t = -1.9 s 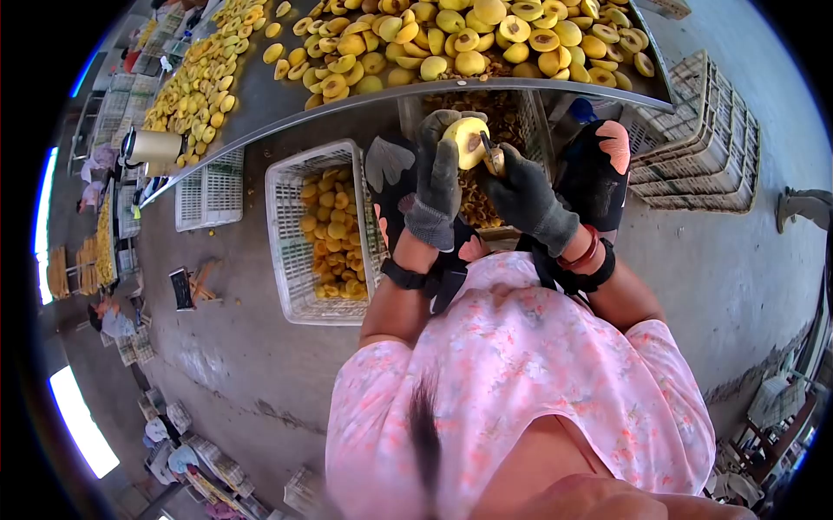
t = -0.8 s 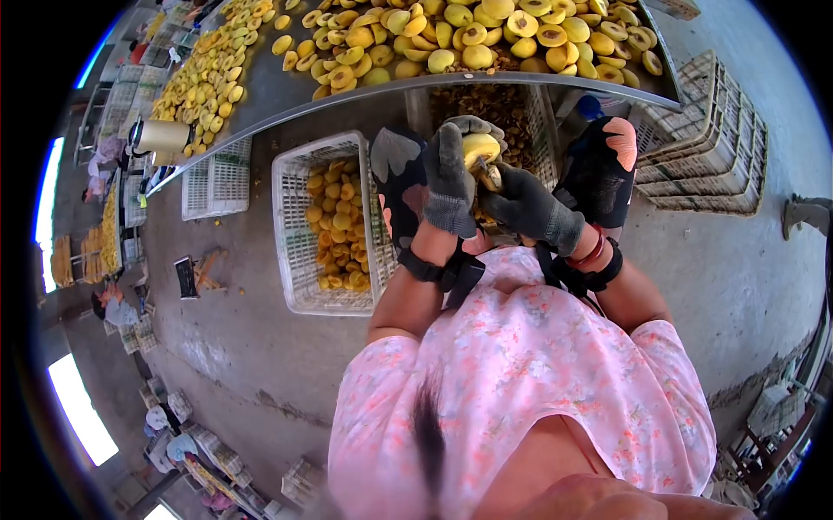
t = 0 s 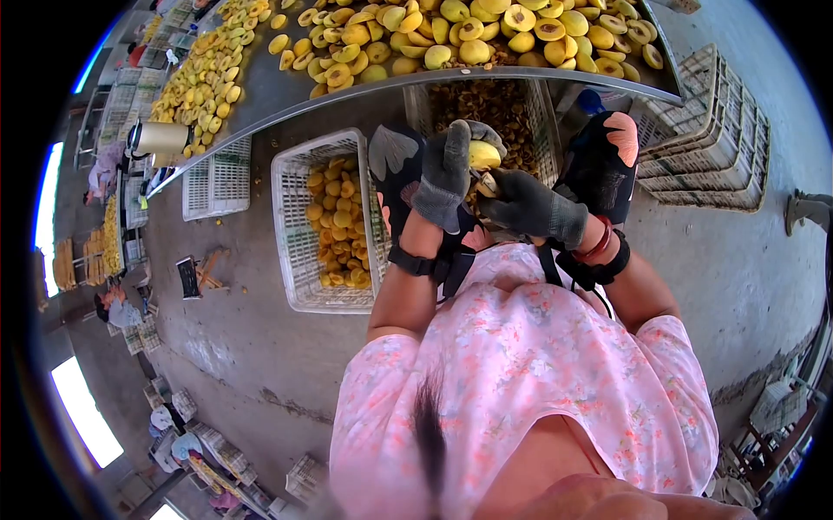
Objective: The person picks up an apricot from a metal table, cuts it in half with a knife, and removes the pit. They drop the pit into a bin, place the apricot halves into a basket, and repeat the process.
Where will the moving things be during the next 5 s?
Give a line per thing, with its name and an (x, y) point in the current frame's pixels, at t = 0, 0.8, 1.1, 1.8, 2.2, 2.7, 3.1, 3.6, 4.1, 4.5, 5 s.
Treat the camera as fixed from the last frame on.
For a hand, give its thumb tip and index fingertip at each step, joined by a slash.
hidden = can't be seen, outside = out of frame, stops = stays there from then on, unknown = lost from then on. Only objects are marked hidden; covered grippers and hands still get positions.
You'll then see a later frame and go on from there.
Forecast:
small pitting knife: (485, 185) (497, 168) (495, 163) (507, 164) (495, 146) (504, 61) (492, 109) (497, 132) (503, 160) stops
yellow apricot half: hidden hidden hidden hidden (420, 55) (443, 73) (468, 91) (477, 107) (498, 127) (324, 147) hidden
left hand: (461, 121)/(494, 141) (319, 214)/(314, 224) (326, 196)/(315, 193) (436, 42)/(417, 40) (397, 53)/(416, 54) (423, 70)/(438, 73) (451, 87)/(458, 69) (470, 105)/(472, 85) (478, 117)/(494, 102) (313, 139)/(306, 142) (413, 46)/(384, 45)
right hand: (480, 212)/(477, 201) (494, 185)/(503, 164) (487, 179)/(496, 162) (503, 174)/(512, 161) (490, 164)/(499, 150) (490, 72)/(488, 57) (487, 133)/(492, 116) (488, 154)/(480, 143) (498, 186)/(494, 188) (499, 185)/(505, 168) (497, 180)/(502, 166)

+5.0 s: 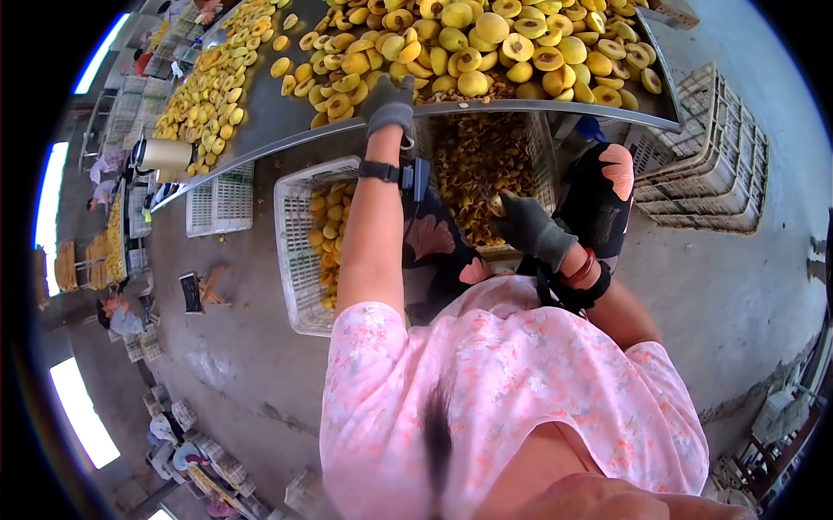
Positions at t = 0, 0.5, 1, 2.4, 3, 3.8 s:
small pitting knife: (500, 204) (495, 191) (500, 170) (490, 210) (492, 199) (477, 179)
yellow apricot half: hidden (416, 80) (478, 148) (341, 185) hidden hidden
yellow apricot half: hidden hidden (381, 94) (381, 94) (382, 87) (430, 124)
left hand: (411, 79)/(383, 77) (418, 83)/(404, 73) (477, 161)/(466, 128) (327, 188)/(322, 177) (380, 83)/(366, 75) (431, 124)/(426, 108)
right hand: (492, 220)/(497, 205) (487, 208)/(497, 195) (490, 189)/(502, 174) (484, 245)/(489, 228) (487, 214)/(501, 209) (468, 201)/(474, 198)

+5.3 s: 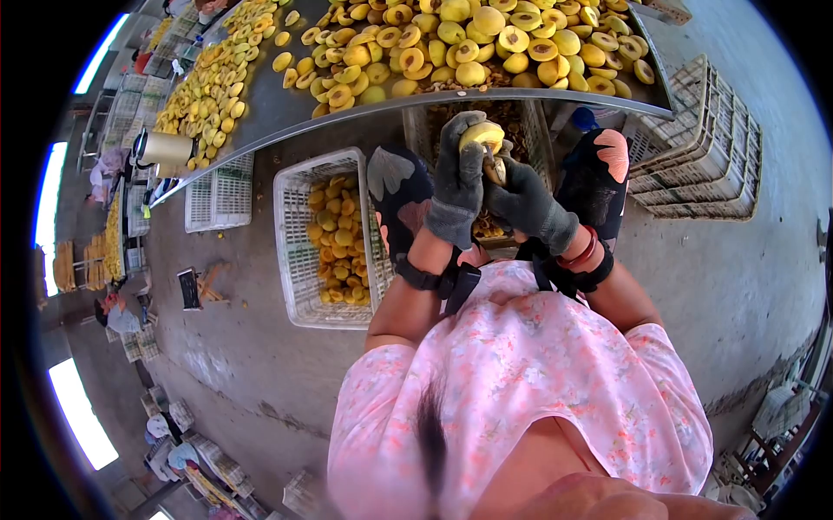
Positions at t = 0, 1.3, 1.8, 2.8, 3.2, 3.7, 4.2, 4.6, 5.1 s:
small pitting knife: (495, 168) (460, 188) (488, 166) (482, 141) (481, 160) (477, 189) (507, 170) (525, 152) (525, 153)
yellow apricot half: (482, 138) (425, 140) hidden hidden hidden hidden hidden hidden hidden
yellow apricot half: hidden hidden hidden (444, 106) (464, 143) (471, 161) hidden hidden hidden
left hand: (474, 146)/(480, 120) (404, 126)/(434, 123) (292, 197)/(279, 204) (446, 94)/(451, 88) (417, 117)/(473, 119) (431, 125)/(489, 146) (309, 164)/(306, 174) (392, 104)/(374, 98) (488, 78)/(458, 66)
right hand: (483, 192)/(479, 186) (454, 210)/(447, 209) (476, 183)/(478, 183) (477, 156)/(486, 141) (477, 179)/(482, 156) (470, 216)/(466, 211) (498, 188)/(501, 184) (514, 166)/(516, 166) (515, 163)/(518, 160)

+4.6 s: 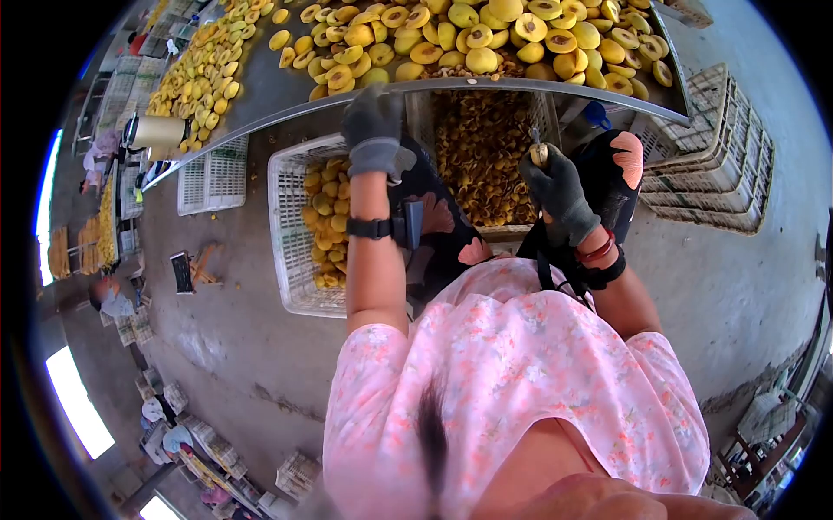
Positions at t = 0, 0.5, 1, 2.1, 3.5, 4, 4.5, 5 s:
small pitting knife: (539, 152) (538, 153) (554, 147) (512, 163) (505, 188) (492, 191) (498, 173) (495, 154)
yellow apricot half: (482, 60) (488, 55) (470, 41) (483, 130) (498, 149) hidden hidden hidden
left hand: (398, 91)/(377, 83) (502, 66)/(470, 51) (478, 47)/(457, 40) (472, 123)/(472, 101) (481, 153)/(498, 125) (294, 181)/(275, 181) (425, 53)/(397, 53) (429, 50)/(412, 42)
right hand: (526, 166)/(528, 165) (528, 163)/(530, 159) (540, 160)/(543, 159) (497, 186)/(503, 176) (495, 215)/(490, 222) (488, 210)/(491, 202) (491, 188)/(496, 187) (487, 168)/(497, 159)

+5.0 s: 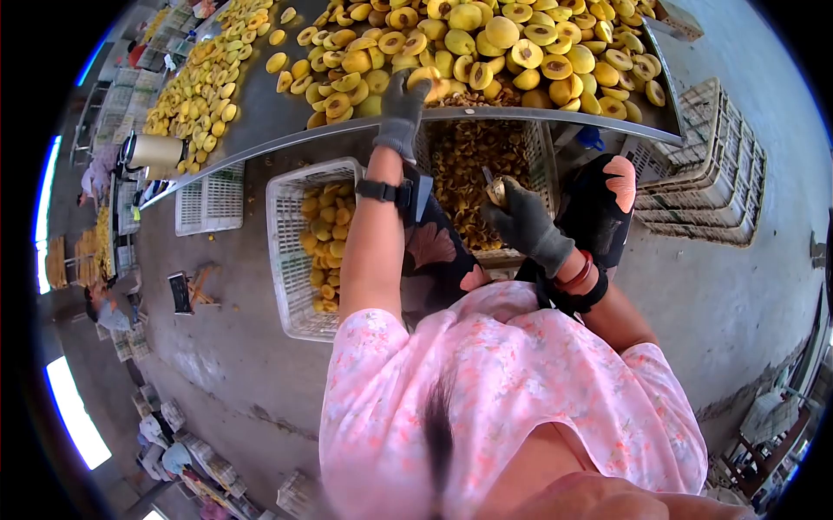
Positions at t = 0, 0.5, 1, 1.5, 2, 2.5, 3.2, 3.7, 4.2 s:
small pitting knife: (495, 190) (498, 191) (502, 204) (499, 217) (490, 233) (498, 214) (496, 201) (491, 189) (495, 194)
yellow apricot half: (427, 84) (466, 175) (475, 198) (483, 211) (490, 217) hidden hidden hidden hidden
yellow apricot half: (409, 105) (409, 105) (409, 105) (409, 105) (409, 105) (409, 105) (407, 92) (400, 90) (479, 174)
left hand: (428, 82)/(410, 72) (474, 163)/(462, 143) (489, 185)/(468, 162) (479, 197)/(471, 171) (464, 190)/(477, 172) (285, 213)/(264, 220) (410, 94)/(400, 79) (384, 82)/(397, 72) (448, 173)/(476, 143)
right hand: (487, 204)/(496, 194) (489, 208)/(501, 198) (495, 226)/(498, 216) (491, 241)/(482, 234) (484, 253)/(485, 259) (490, 232)/(498, 229) (491, 215)/(500, 207) (484, 204)/(491, 196) (484, 213)/(483, 199)

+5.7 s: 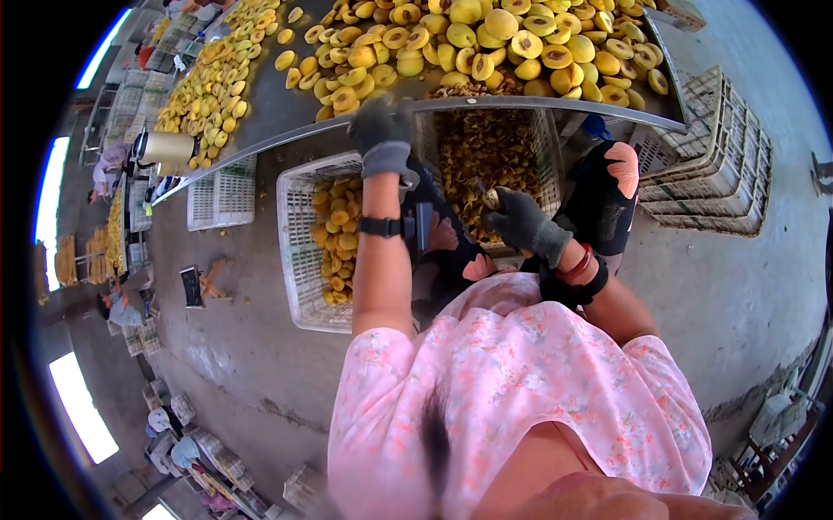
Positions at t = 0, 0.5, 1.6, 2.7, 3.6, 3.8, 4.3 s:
small pitting knife: (489, 196) (505, 187) (505, 185) (503, 173) (518, 185) (518, 192) (518, 200)
yellow apricot half: hidden hidden hidden (424, 72) (493, 163) (493, 170) (495, 177)
left hand: (411, 102)/(385, 97) (469, 82)/(438, 80) (452, 78)/(425, 76) (393, 64)/(432, 68) (507, 193)/(485, 125) (505, 199)/(494, 135) (512, 208)/(496, 145)
right hand: (489, 216)/(489, 215) (500, 204)/(505, 199) (500, 201)/(508, 196) (498, 188)/(506, 180) (503, 207)/(501, 198) (501, 212)/(498, 204) (501, 216)/(492, 214)

